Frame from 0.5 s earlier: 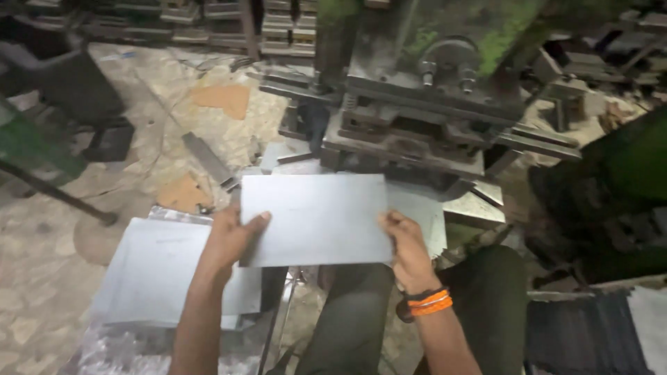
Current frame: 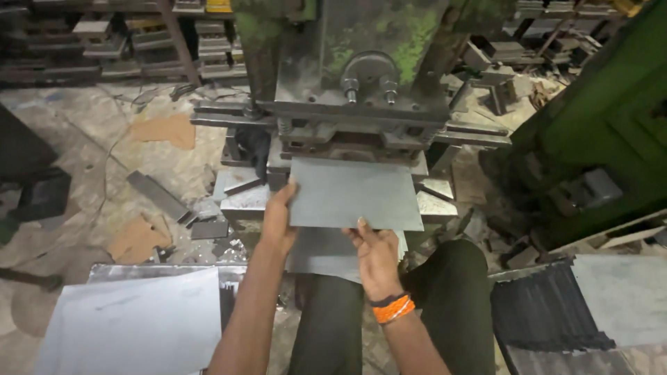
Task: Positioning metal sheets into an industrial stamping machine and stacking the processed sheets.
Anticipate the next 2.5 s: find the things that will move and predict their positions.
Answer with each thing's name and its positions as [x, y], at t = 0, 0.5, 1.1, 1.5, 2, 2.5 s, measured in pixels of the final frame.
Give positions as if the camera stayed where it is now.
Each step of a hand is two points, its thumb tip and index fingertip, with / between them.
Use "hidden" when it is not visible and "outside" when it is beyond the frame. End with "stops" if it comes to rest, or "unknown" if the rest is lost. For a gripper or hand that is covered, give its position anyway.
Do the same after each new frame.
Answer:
rectangular gray metal sheet: [353, 194] [353, 153] [349, 140] [352, 141] [349, 141] [347, 149]
left hand: [299, 180]/[294, 181] [278, 179]/[317, 182] [318, 200]/[337, 204] stops
right hand: [363, 223]/[374, 239] [355, 158]/[354, 164] [353, 144]/[348, 156] [351, 154]/[347, 160] stops

